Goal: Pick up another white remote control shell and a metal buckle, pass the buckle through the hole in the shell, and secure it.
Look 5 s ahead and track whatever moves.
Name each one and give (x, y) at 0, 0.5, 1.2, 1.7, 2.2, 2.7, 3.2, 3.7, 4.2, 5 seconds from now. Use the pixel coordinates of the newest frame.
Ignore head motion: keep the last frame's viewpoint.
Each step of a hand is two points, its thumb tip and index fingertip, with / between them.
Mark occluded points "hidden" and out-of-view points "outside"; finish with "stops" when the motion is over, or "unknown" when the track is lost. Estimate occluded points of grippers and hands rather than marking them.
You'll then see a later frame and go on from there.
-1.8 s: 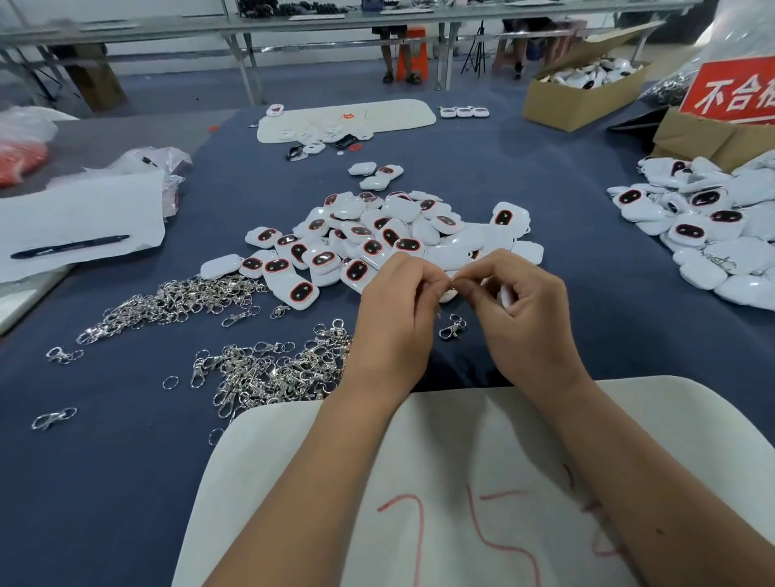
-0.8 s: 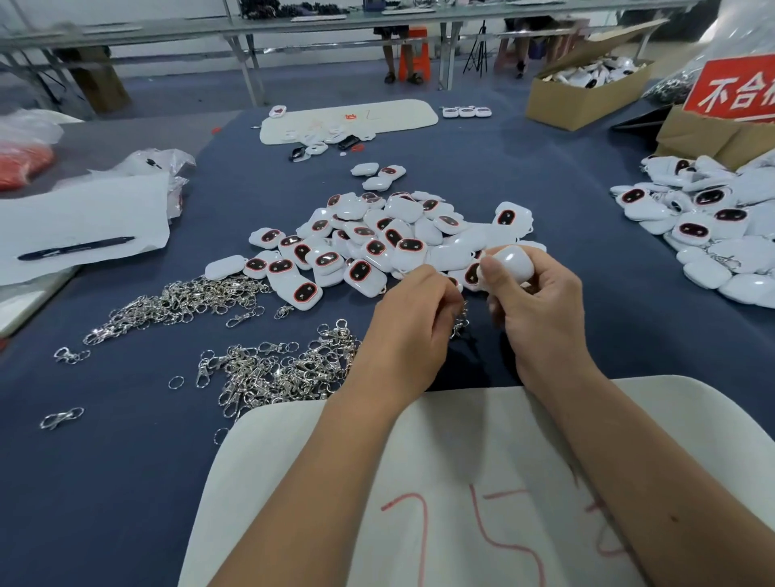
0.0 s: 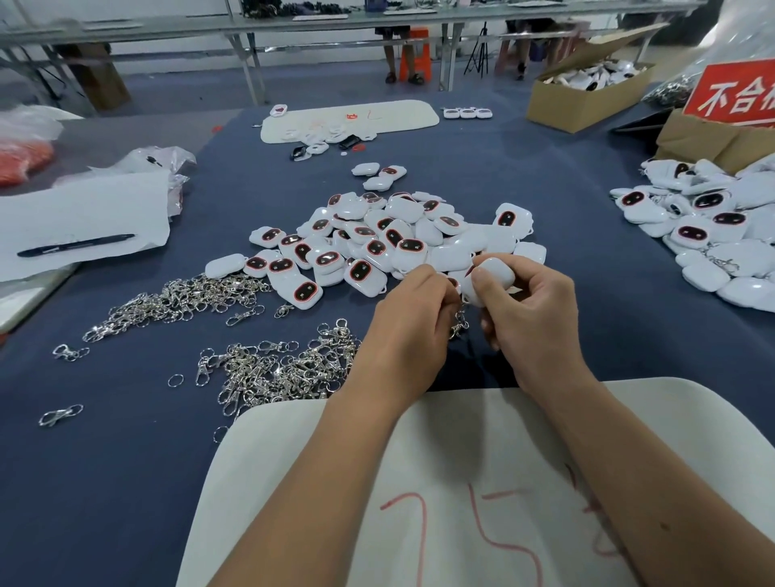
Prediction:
metal buckle with key ring: (460, 307) (460, 308) (459, 294) (459, 290) (455, 290) (458, 290) (460, 291) (455, 289) (451, 287) (443, 285)
left hand: (443, 299)/(450, 307) (443, 298)/(448, 308) (443, 286)/(454, 282) (449, 289)/(453, 280) (446, 288)/(453, 286) (438, 309)/(447, 315) (456, 289)/(449, 281) (434, 300)/(449, 302) (457, 298)/(454, 283) (433, 303)/(450, 304)
right hand: (481, 271)/(473, 274) (477, 277)/(478, 284) (480, 267)/(490, 282) (483, 267)/(497, 283) (480, 270)/(484, 275) (479, 281)/(484, 285) (482, 264)/(484, 273) (475, 281)/(475, 281) (483, 266)/(479, 271) (469, 282)/(469, 284)

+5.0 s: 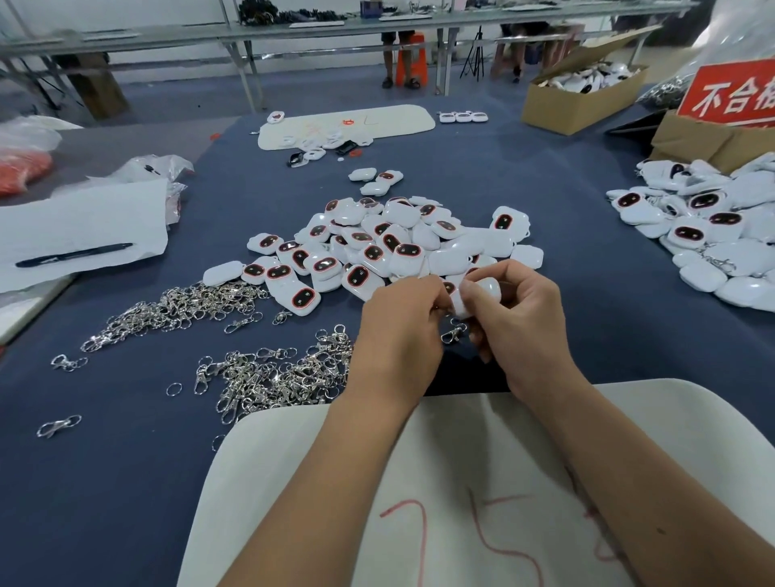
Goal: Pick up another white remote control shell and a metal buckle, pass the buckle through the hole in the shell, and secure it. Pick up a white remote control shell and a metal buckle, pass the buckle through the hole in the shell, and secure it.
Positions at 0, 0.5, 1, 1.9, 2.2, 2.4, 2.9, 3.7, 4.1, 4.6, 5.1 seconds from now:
white remote shell with red-black button panel: (478, 294) (487, 280) (662, 245) (710, 247) stops
metal buckle with key ring: (440, 290) (435, 289) (612, 264) (660, 249) stops
white remote shell with red-black button panel: (449, 292) (449, 292) (449, 292) (439, 292) (439, 310) (441, 316) (459, 341) (511, 300) (506, 306) (505, 307) (509, 303)
metal buckle with key ring: (453, 333) (453, 333) (453, 333) (453, 333) (453, 333) (454, 330) (455, 323) (458, 312) (446, 298) (452, 294) (458, 303)
left hand: (431, 308)/(448, 309) (435, 292)/(440, 288) (562, 252)/(573, 244) (407, 320)/(412, 300) (401, 324)/(416, 320) (407, 323)/(431, 320) (411, 330)/(432, 323) (446, 311)/(443, 316) (433, 303)/(441, 301) (443, 298)/(450, 300) (441, 292)/(446, 296)
right hand: (466, 287)/(467, 288) (485, 270)/(493, 267) (649, 256)/(693, 238) (432, 327)/(433, 288) (436, 327)/(433, 285) (451, 312)/(427, 303) (440, 306)/(461, 320) (475, 289)/(461, 277) (460, 301)/(458, 303) (455, 299)/(453, 299) (464, 289)/(462, 293)

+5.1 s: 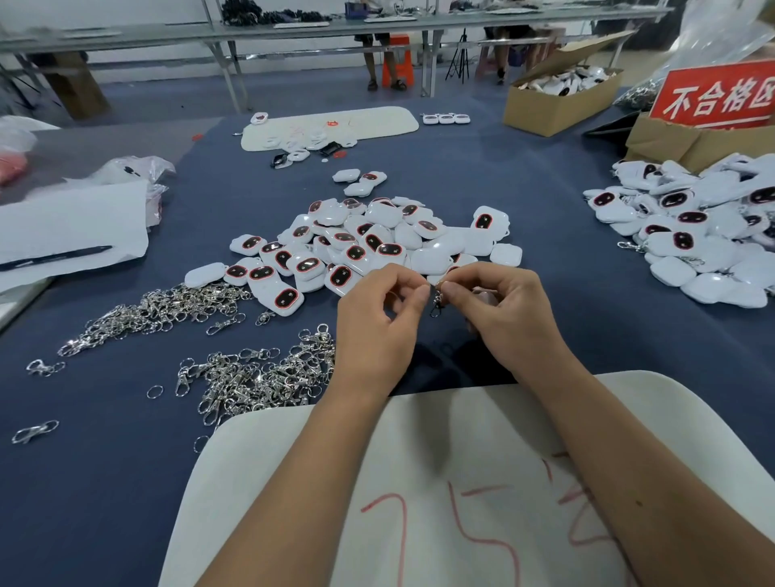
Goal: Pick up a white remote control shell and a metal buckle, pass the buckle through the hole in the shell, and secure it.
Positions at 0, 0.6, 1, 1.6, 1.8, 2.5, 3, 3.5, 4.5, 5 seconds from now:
right hand: (444, 287)/(441, 291) (441, 290)/(439, 297) (441, 289)/(440, 295) (443, 285)/(443, 288) (442, 285)/(442, 289) (442, 292)/(437, 294) (438, 294)/(436, 297) (439, 304)/(431, 302) (444, 285)/(434, 289) (446, 292)/(441, 297)

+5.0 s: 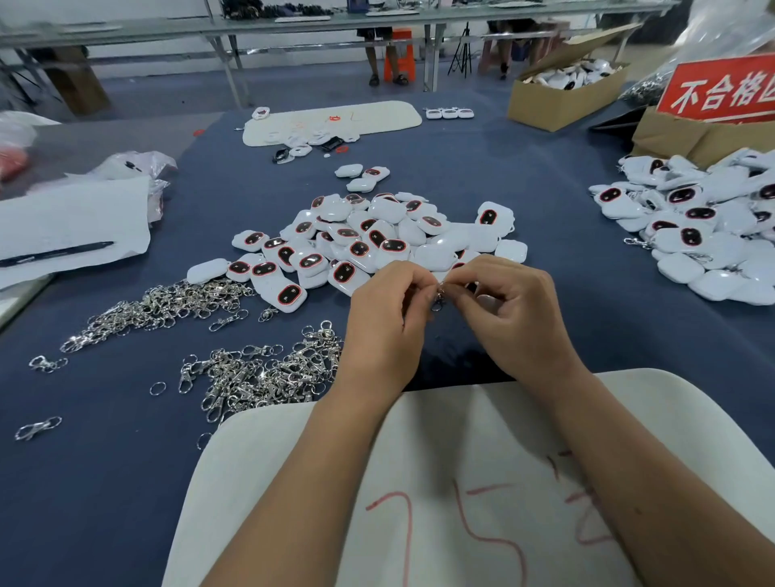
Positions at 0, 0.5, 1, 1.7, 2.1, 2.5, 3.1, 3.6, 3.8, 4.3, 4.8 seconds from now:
white remote shell with red-black button panel: (487, 303) (488, 304) (485, 291) (493, 303) (486, 293) (487, 277) (480, 287) (476, 292) (479, 291) (479, 281) (480, 281)
metal buckle with key ring: (438, 298) (439, 302) (449, 303) (442, 302) (446, 305) (449, 313) (456, 316) (456, 316) (458, 310) (462, 293) (455, 296)
left hand: (424, 289)/(433, 298) (424, 292)/(431, 302) (433, 292)/(436, 303) (428, 295)/(436, 303) (433, 300)/(438, 308) (435, 304)/(441, 310) (442, 310)/(447, 316) (438, 310)/(440, 317) (442, 302)/(442, 314) (446, 294)/(450, 290) (434, 294)/(444, 296)
right hand: (451, 289)/(446, 294) (454, 288)/(444, 292) (469, 282)/(479, 262) (445, 299)/(441, 296) (469, 285)/(468, 276) (466, 270)/(470, 263) (471, 277)/(456, 282) (470, 286)/(456, 289) (472, 282)/(458, 286) (479, 270)/(471, 279) (476, 269)/(462, 276)

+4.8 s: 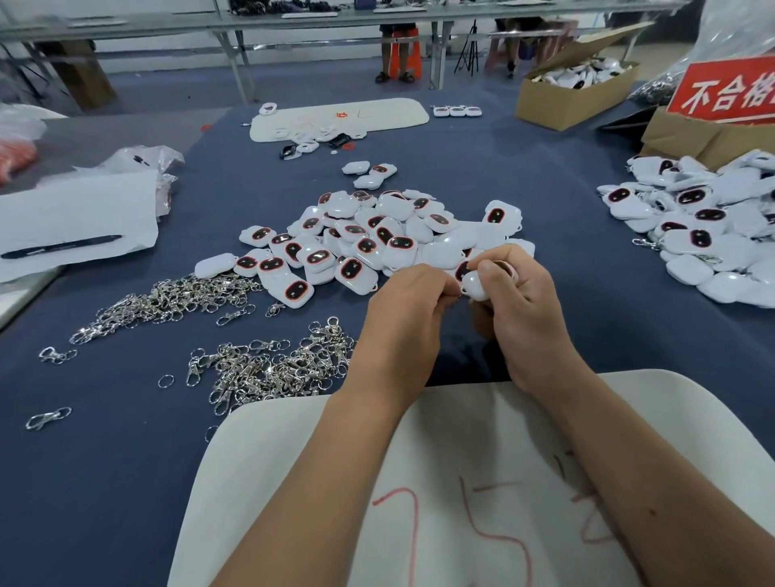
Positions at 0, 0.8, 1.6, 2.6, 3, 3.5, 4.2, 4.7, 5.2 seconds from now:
white remote shell with red-black button panel: (488, 280) (486, 280) (462, 285) (485, 302) (490, 296) (495, 290) (496, 265) (489, 278) (487, 282)
metal buckle with key ring: (463, 294) (463, 299) (439, 307) (446, 304) (442, 286) (446, 283) (457, 299) (454, 316) (454, 315)
left hand: (442, 292)/(452, 294) (444, 294)/(452, 300) (426, 299)/(436, 309) (429, 295)/(440, 299) (425, 280)/(435, 285) (427, 271)/(443, 280) (436, 290)/(443, 300) (436, 295)/(446, 303) (431, 313)/(443, 305)
right hand: (484, 268)/(470, 274) (482, 270)/(468, 275) (449, 285)/(444, 280) (453, 297)/(445, 298) (461, 280)/(453, 284) (462, 274)/(456, 280) (485, 263)/(489, 238) (472, 261)/(494, 272) (470, 267)/(499, 277)

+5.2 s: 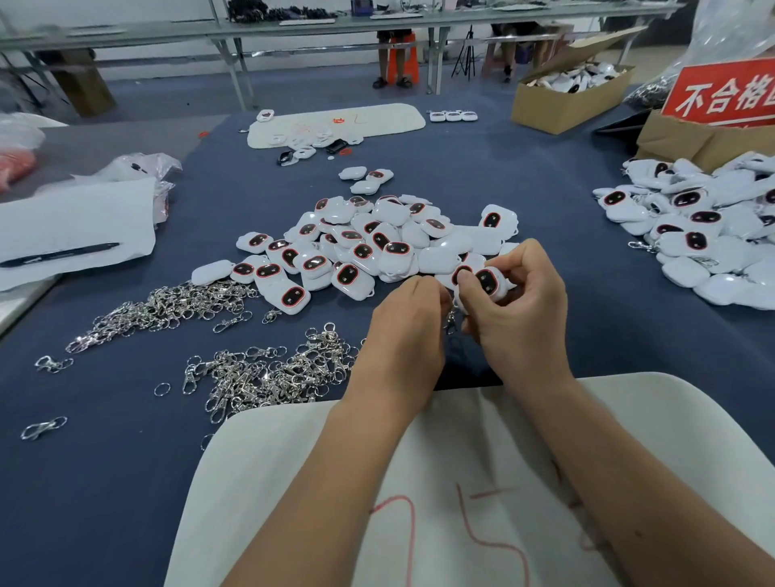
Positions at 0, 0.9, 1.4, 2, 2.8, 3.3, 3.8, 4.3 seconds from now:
white remote shell with red-black button panel: (482, 287) (464, 280) (465, 276) (462, 271) (464, 278) (462, 274) (462, 276) (463, 267)
metal buckle with key ring: (451, 320) (430, 307) (439, 306) (430, 282) (436, 295) (430, 282) stops
left hand: (427, 318)/(439, 310) (424, 290)/(437, 288) (423, 301)/(436, 301) (426, 282)/(421, 278) (425, 296)/(433, 290) (421, 287)/(429, 285) (415, 297)/(420, 310) (427, 286)/(424, 278)
right hand: (465, 272)/(495, 282) (459, 264)/(456, 274) (449, 271)/(460, 279) (452, 268)/(457, 261) (463, 256)/(459, 282) (454, 266)/(456, 265) (437, 277)/(451, 275) (454, 267)/(454, 257)

